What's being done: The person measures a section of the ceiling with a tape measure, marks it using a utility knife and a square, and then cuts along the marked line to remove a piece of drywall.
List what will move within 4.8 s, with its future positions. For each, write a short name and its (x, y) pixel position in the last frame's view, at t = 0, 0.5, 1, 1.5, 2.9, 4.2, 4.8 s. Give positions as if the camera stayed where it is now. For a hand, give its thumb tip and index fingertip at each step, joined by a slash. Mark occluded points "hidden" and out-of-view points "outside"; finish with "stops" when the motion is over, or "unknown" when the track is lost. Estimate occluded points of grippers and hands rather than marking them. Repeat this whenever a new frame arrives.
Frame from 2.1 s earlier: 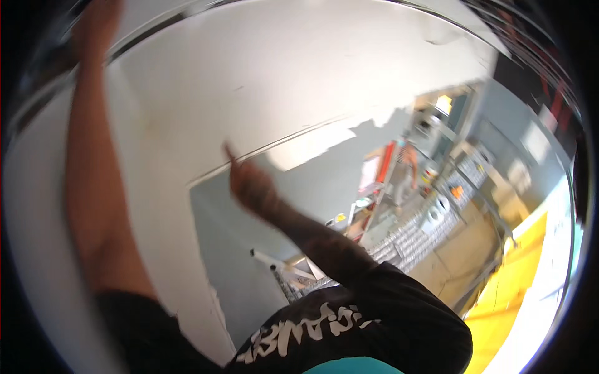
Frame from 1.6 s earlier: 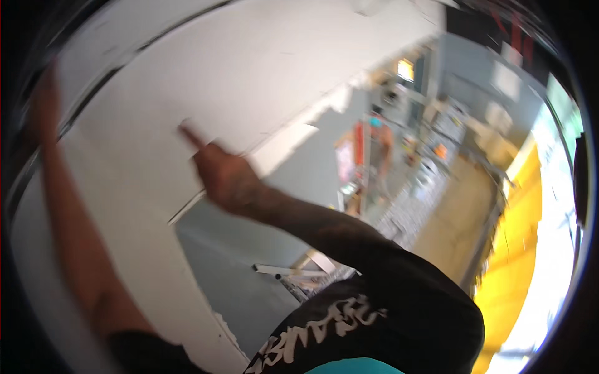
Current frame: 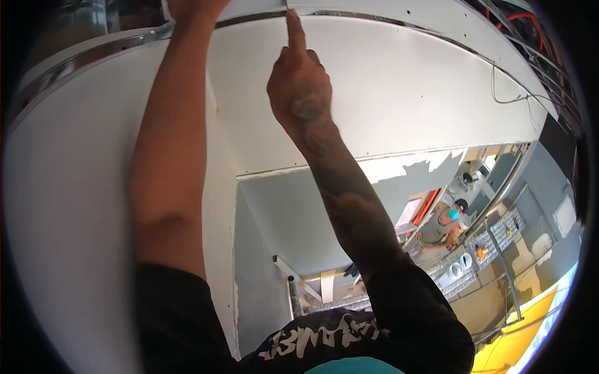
snap-off utility knife: (290, 11) (309, 127) (318, 193) (380, 208) (417, 246) (431, 260) (418, 242)
small rectangular drywall piece: (251, 7) (239, 12) (233, 3) (308, 126) (325, 223) (315, 264) (305, 304)
left hand: outside outside outside (294, 82)/(279, 113) (321, 190)/(311, 203) (321, 242)/(312, 252) (305, 289)/(300, 296)
right hand: (286, 57)/(298, 19) (282, 56)/(297, 13) (320, 210)/(322, 186) (377, 219)/(388, 201) (410, 260)/(415, 239) (420, 275)/(427, 263) (416, 257)/(418, 250)

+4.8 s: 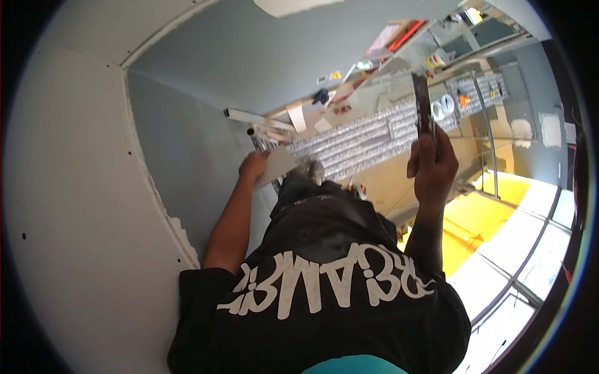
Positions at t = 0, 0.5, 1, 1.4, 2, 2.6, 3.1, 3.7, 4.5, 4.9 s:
snap-off utility knife: (424, 110) (430, 102) (429, 91) (412, 86) (400, 98) (416, 148) (432, 158) (417, 173) (442, 132) (436, 57)
small rectangular drywall piece: (274, 165) (273, 143) (275, 143) (276, 146) (276, 148) (274, 142) (281, 120) hidden hidden hidden
left hand: (270, 148)/(266, 155) (269, 129)/(258, 135) (272, 134)/(262, 134) (277, 136)/(267, 140) (277, 139)/(267, 141) (267, 136)/(262, 136) (276, 121)/(269, 116) (286, 151)/(281, 145) (270, 155)/(269, 153) (286, 144)/(290, 137)
right hand: (422, 137)/(421, 121) (431, 118)/(425, 109) (428, 107)/(426, 90) (416, 106)/(411, 96) (408, 118)/(405, 103) (413, 161)/(417, 138) (426, 174)/(434, 155) (413, 187)/(429, 167) (443, 148)/(442, 136) (445, 74)/(435, 75)

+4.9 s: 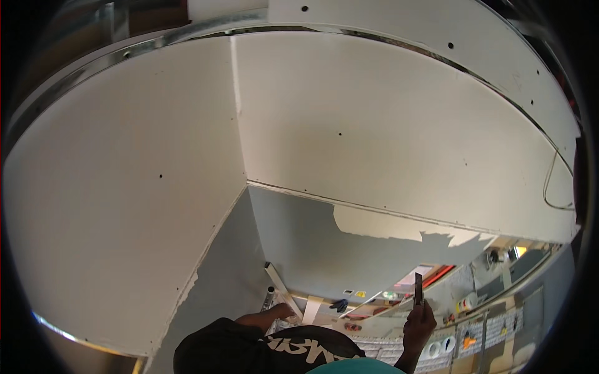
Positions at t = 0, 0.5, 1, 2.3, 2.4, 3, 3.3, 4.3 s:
snap-off utility knife: (418, 293) (395, 282) (374, 291) (355, 321) (355, 320) (355, 323) (353, 326) (360, 341)
left hand: (286, 314)/(293, 312) (279, 329)/(284, 327) (279, 321)/(268, 320) (278, 323)/(270, 319) (279, 323)/(270, 320) (278, 323)/(269, 318) (274, 323)/(270, 318) (273, 323)/(266, 321)
right hand: (418, 305)/(412, 306) (397, 293)/(399, 279) (375, 301)/(381, 286) (352, 329)/(361, 318) (353, 328)/(363, 317) (352, 332)/(362, 320) (350, 333)/(361, 322) (356, 347)/(367, 336)

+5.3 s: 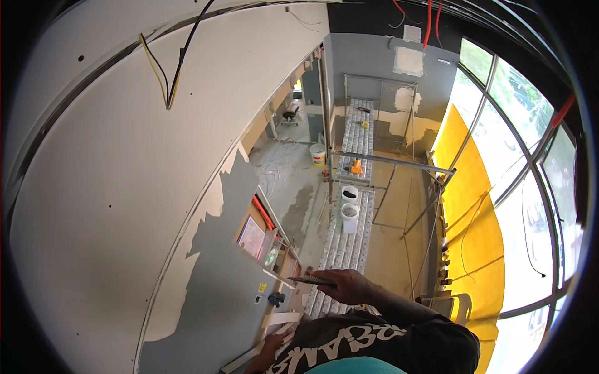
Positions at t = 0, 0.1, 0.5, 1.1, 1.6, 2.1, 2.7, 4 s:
snap-off utility knife: (314, 281) (313, 280) (289, 291) (293, 298) (318, 293) (356, 290) (362, 291) (354, 245)
left hand: (286, 332)/(283, 333) (281, 336)/(277, 334) (273, 321)/(270, 319) (271, 319)/(267, 317) (273, 304)/(268, 305) (274, 293)/(268, 294) (291, 306)/(287, 307) (313, 292)/(305, 293)
right hand: (321, 287)/(314, 273) (318, 287)/(312, 272) (296, 299)/(289, 284) (302, 308)/(301, 292) (321, 304)/(323, 289) (358, 301)/(362, 286) (366, 299)/(368, 286) (357, 249)/(358, 239)

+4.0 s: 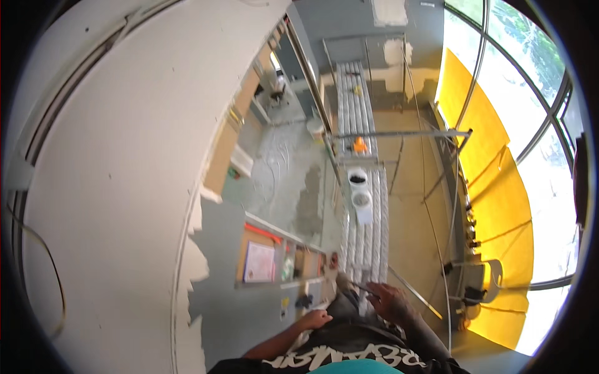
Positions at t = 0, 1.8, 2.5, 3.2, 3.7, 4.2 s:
snap-off utility knife: (363, 289) (283, 230) (287, 235) (299, 225) (306, 210) (335, 197)
left hand: (332, 316)/(324, 316) (268, 238)/(263, 236) (286, 238)/(281, 231) (277, 222)/(270, 213) (241, 210)/(236, 207) (257, 201)/(253, 198)
right hand: (367, 294)/(368, 281) (295, 231)/(284, 221) (296, 241)/(286, 232) (309, 229)/(306, 219) (319, 217)/(315, 203) (342, 205)/(344, 192)

